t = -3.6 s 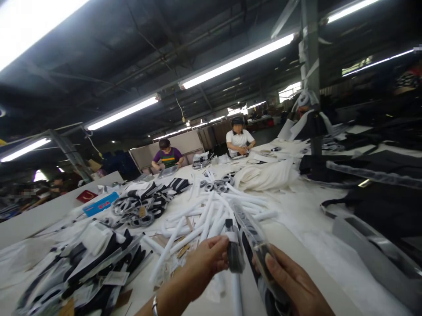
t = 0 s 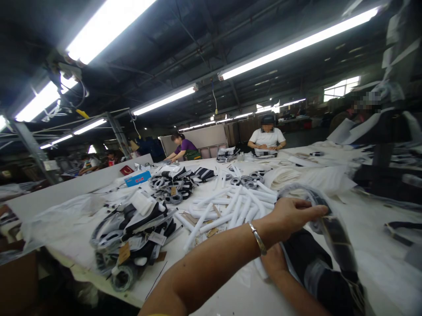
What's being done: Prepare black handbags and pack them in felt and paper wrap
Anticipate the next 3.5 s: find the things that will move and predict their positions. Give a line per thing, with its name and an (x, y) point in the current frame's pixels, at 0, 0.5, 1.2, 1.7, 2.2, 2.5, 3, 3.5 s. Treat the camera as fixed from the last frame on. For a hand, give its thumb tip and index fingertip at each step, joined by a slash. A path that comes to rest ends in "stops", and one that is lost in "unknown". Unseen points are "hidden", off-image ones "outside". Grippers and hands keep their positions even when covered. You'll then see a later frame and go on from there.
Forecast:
black handbag with plastic-wrapped strap: (313, 268) (324, 262) (356, 262) (363, 258) (357, 265) (360, 274) (356, 278) (365, 274)
brown cardboard strip: hidden (265, 254) (336, 241) (334, 238) (343, 241) (350, 243) (362, 246) (343, 238)
left hand: (330, 209)/(323, 217) (326, 197)/(315, 207) (334, 210)/(316, 220) (344, 213)/(331, 223) (341, 230)/(319, 236) (339, 231)/(327, 237) (344, 228)/(282, 192) (345, 235)/(325, 222)
right hand: (260, 246)/(258, 244) (279, 260)/(276, 266) (354, 262)/(345, 266) (349, 246)/(336, 259) (349, 233)/(326, 233) (347, 221)/(317, 228) (368, 225)/(341, 236) (357, 235)/(325, 227)

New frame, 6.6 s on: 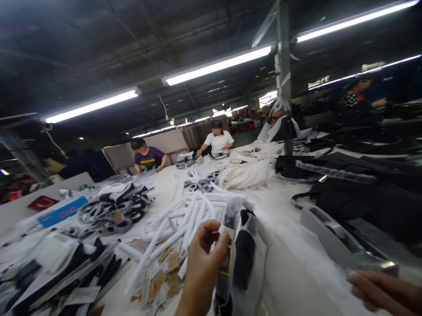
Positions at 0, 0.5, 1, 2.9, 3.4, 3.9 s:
black handbag with plastic-wrapped strap: (242, 256) (238, 277) (239, 273) hidden (203, 185) (109, 175)
brown cardboard strip: (226, 232) (228, 239) (236, 236) hidden hidden hidden
left hand: (229, 232)/(220, 229) (235, 242)/(226, 234) (237, 243)/(227, 231) unknown

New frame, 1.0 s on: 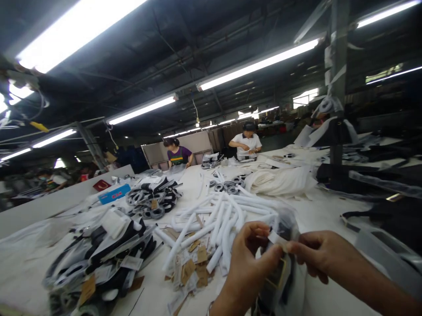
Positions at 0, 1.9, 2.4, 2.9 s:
black handbag with plastic-wrapped strap: (285, 276) hidden (234, 185) (151, 167)

